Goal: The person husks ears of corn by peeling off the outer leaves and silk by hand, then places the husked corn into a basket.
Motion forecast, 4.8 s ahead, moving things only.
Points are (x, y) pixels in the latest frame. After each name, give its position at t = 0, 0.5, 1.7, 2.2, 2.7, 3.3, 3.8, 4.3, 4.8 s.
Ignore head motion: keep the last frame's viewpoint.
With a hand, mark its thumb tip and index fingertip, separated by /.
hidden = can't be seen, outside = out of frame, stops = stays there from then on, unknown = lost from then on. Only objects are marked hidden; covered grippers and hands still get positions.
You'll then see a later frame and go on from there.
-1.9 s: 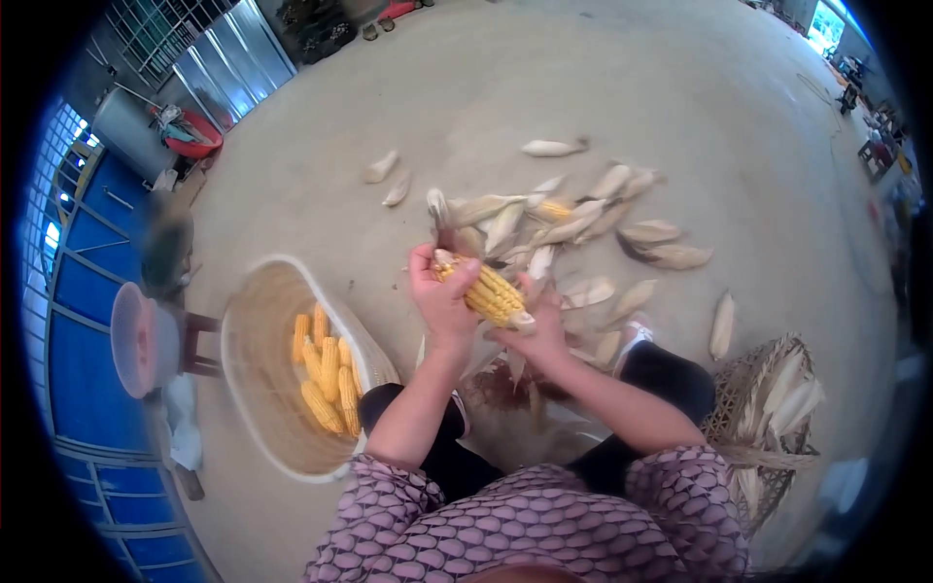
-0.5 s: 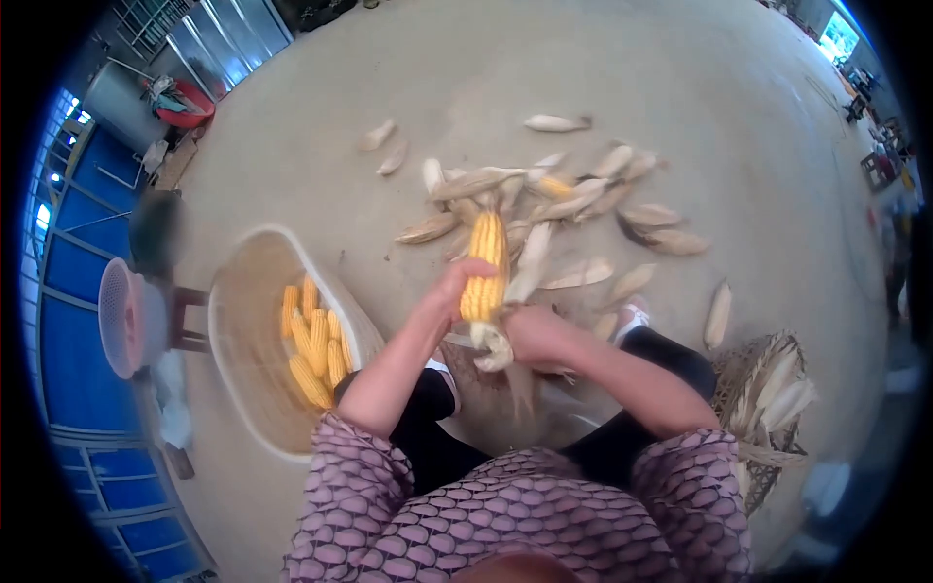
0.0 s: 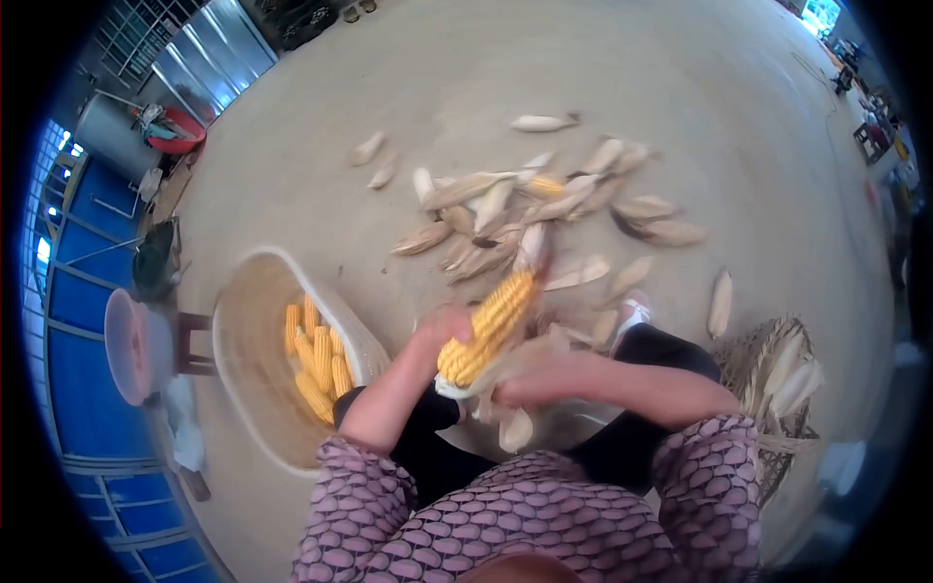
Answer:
yellow ear of corn: (488, 326) (458, 298) (431, 288) (406, 264) (347, 271) (358, 297) (320, 306) (334, 395) (334, 395)
bunch of pale corn husks: (518, 382) (558, 308) (548, 331) (507, 376) (546, 331) (799, 352) (779, 349) hidden hidden
left hand: (470, 330)/(521, 323) (447, 320)/(482, 294) (428, 306)/(456, 277) (407, 268)/(420, 251) (369, 281)/(349, 273) (387, 303)/(360, 283) (341, 315)/(324, 296) (295, 396)/(289, 392) (389, 324)/(388, 305)
right hand: (505, 398)/(503, 395) (566, 274)/(546, 236) (528, 326)/(531, 309) (478, 365)/(475, 354) (539, 322)/(541, 303) (793, 351)/(811, 329) (789, 338)/(796, 330) (541, 365)/(534, 328) (532, 348)/(541, 334)

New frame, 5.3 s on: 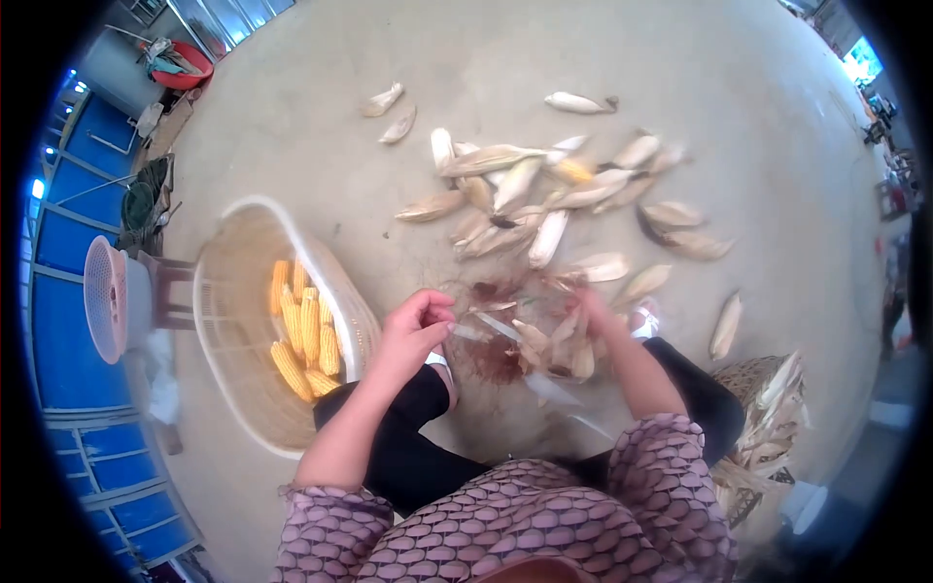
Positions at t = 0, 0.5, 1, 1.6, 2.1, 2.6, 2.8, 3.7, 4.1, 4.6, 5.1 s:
ear of corn with patchy kernels: (532, 345) (532, 345) (532, 345) (532, 345) (532, 345) (532, 345) (532, 345) (532, 345) (532, 345) (532, 332) (540, 306)
loose dry husk strips: (573, 335) (759, 322) (820, 480) (738, 469) (738, 469) (738, 469) (738, 469) (738, 469) hidden hidden hidden
left hand: (450, 328)/(450, 305) (453, 317)/(454, 299) (480, 331)/(484, 316) (476, 334)/(481, 319) (435, 340)/(437, 325) (471, 360)/(478, 346) (477, 362)/(485, 348) (491, 337)/(493, 320) (512, 329)/(515, 312) (460, 303)/(461, 278) (510, 345)/(519, 311)
right hand: (574, 290)/(569, 289) (770, 328)/(769, 311) (863, 473)/(866, 465) (680, 576)/(679, 578) (762, 475)/(765, 477) (714, 522)/(708, 528) (702, 524)/(699, 524) (753, 505)/(755, 504) (620, 352)/(609, 344) (528, 354)/(537, 340) (568, 330)/(553, 290)

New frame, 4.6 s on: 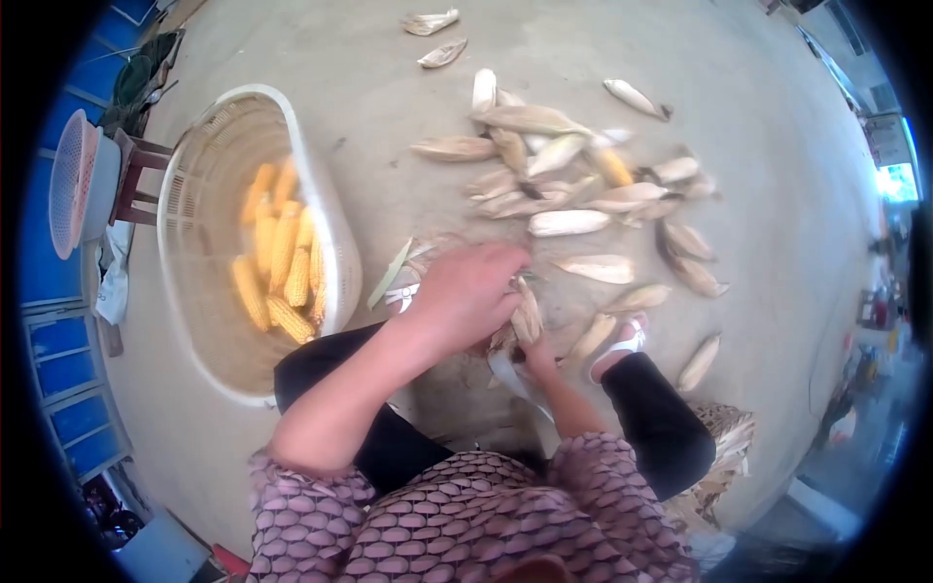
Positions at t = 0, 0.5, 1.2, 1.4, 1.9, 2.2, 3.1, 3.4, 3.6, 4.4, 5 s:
ear of corn with patchy kernels: (525, 313) (578, 313) (603, 228) (616, 275) (618, 294) (609, 276) (584, 315) (560, 296) (507, 255) (548, 317) (546, 268)
left hand: (513, 294)/(522, 265) (544, 350)/(562, 314) (611, 310)/(602, 270) (617, 335)/(625, 284) (599, 354)/(607, 305) (589, 316)/(597, 278) (630, 292)/(622, 296) (582, 230)/(585, 267) (498, 173)/(522, 216) (615, 276)/(604, 291) (587, 259)/(586, 261)
right hand: (520, 340)/(531, 325) (616, 354)/(619, 311) (754, 309)/(762, 292) (691, 301)/(682, 292) (706, 311)/(695, 307) (686, 294)/(676, 299) (637, 302)/(637, 305) (612, 319)/(614, 320) (603, 384)/(606, 387) (548, 351)/(579, 307) (556, 347)/(575, 321)

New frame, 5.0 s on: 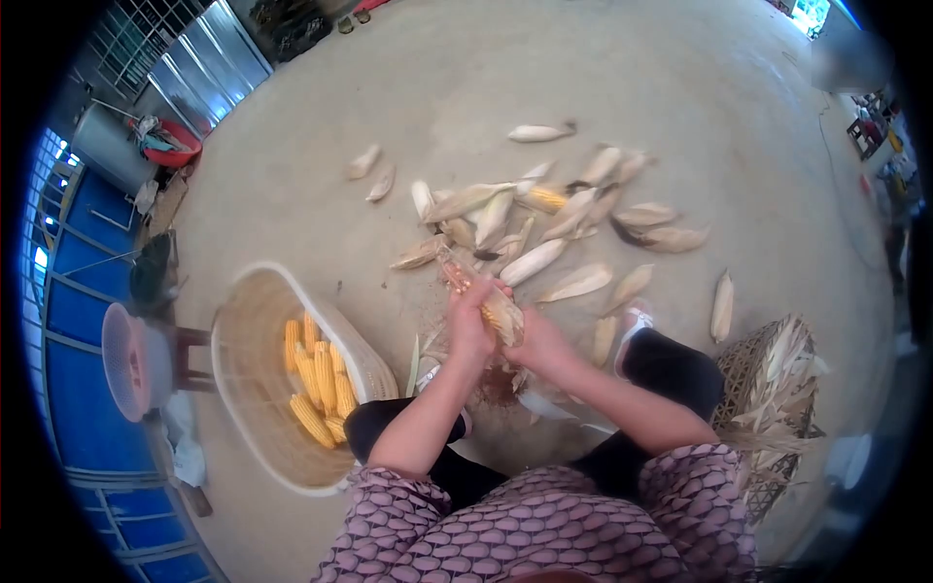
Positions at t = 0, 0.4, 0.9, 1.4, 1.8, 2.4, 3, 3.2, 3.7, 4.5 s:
ear of corn with patchy kernels: (480, 299) (478, 302) (496, 326) (489, 314) (475, 333) (505, 308) (421, 286) (419, 294) (490, 320) (485, 339)
bunch of tan corn husks: hidden hidden hidden (568, 354) (572, 278) (562, 295) (507, 381) (522, 360) (525, 289) (570, 279)
left hand: (478, 275)/(486, 278) (475, 272)/(481, 284) (480, 286)/(511, 296) (488, 304)/(497, 298) (477, 330)/(483, 299) (520, 335)/(521, 302) (406, 271)/(412, 264) (402, 279)/(400, 263) (487, 298)/(485, 283) (464, 305)/(496, 297)
right hand: (502, 347)/(514, 324) (503, 361)/(523, 347) (526, 386)/(528, 377) (532, 354)/(539, 343) (553, 296)/(551, 285) (546, 286)/(541, 276) (523, 404)/(521, 399) (529, 355)/(530, 351) (499, 343)/(509, 314) (542, 306)/(541, 286)

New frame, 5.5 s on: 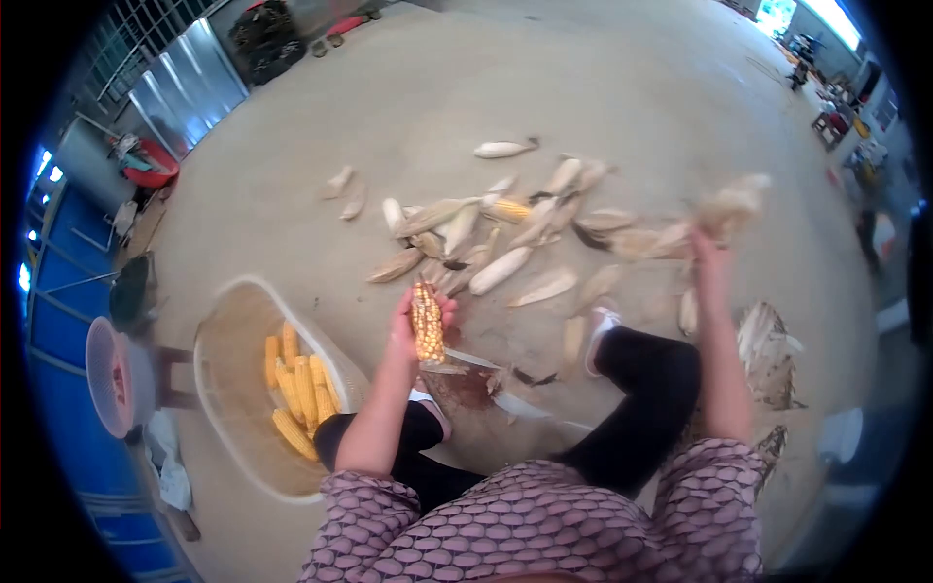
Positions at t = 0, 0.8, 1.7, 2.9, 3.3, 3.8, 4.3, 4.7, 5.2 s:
ear of corn with patchy kernels: (427, 321) (438, 307) (256, 354) hidden hidden hidden hidden hidden hidden
ear of corn with dark silk: (573, 340) (573, 340) (550, 328) (488, 264) (489, 272) (467, 262) (407, 291) (401, 287) (421, 282)
left hand: (407, 288)/(433, 289) (415, 271)/(435, 275) (235, 337)/(222, 339) (492, 306)/(482, 282) (489, 308)/(471, 279) (445, 254)/(478, 261) (374, 262)/(395, 262) (357, 255)/(380, 251) (426, 267)/(436, 275)
right hand: (697, 233)/(699, 225) (704, 280)/(714, 282) (548, 333)/(548, 320) (516, 245)/(512, 246) (515, 247)/(514, 254) (502, 234)/(490, 227) (456, 317)/(449, 308) (441, 317)/(443, 309) (448, 324)/(453, 331)

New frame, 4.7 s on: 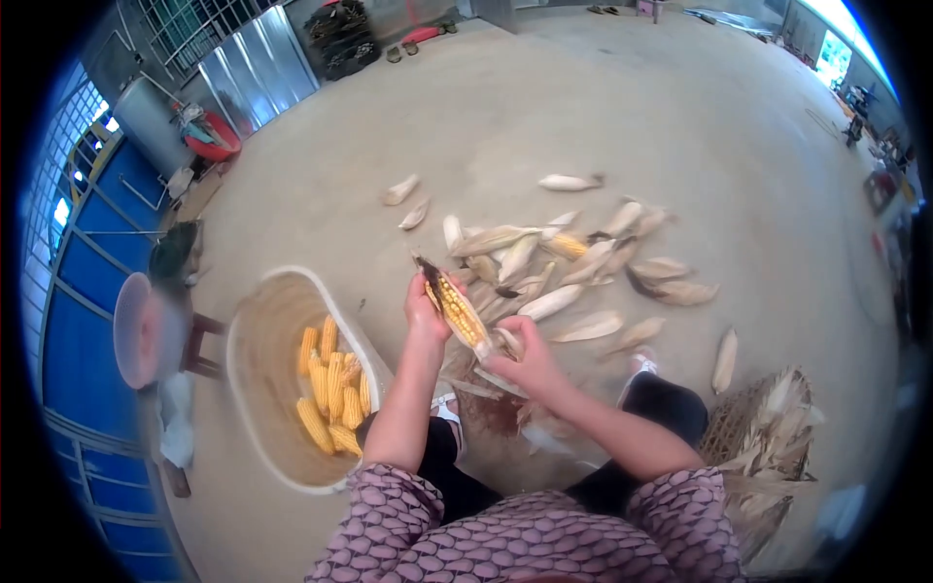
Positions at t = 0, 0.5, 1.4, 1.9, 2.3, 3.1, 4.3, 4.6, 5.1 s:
ear of corn with dark silk: (458, 312) (478, 309) (502, 330) (524, 335) (509, 313) (487, 328) (310, 339) hidden hidden
bunch of tan corn husks: hidden hidden hidden hidden (515, 364) (509, 402) (538, 407) (627, 400) hidden
left hand: (417, 272)/(441, 273) (485, 297)/(493, 305) (504, 344)/(505, 331) (530, 366)/(525, 327) (510, 317)/(521, 305) (473, 302)/(487, 305) (299, 332)/(312, 322) (357, 308)/(368, 301) (436, 289)/(444, 286)
right hand: (495, 349)/(497, 341) (497, 355)/(500, 361) (537, 313)/(530, 316) (551, 294)/(550, 307) (566, 284)/(554, 287) (490, 377)/(488, 356) (546, 405)/(549, 396) (622, 375)/(623, 378) (607, 351)/(608, 348)

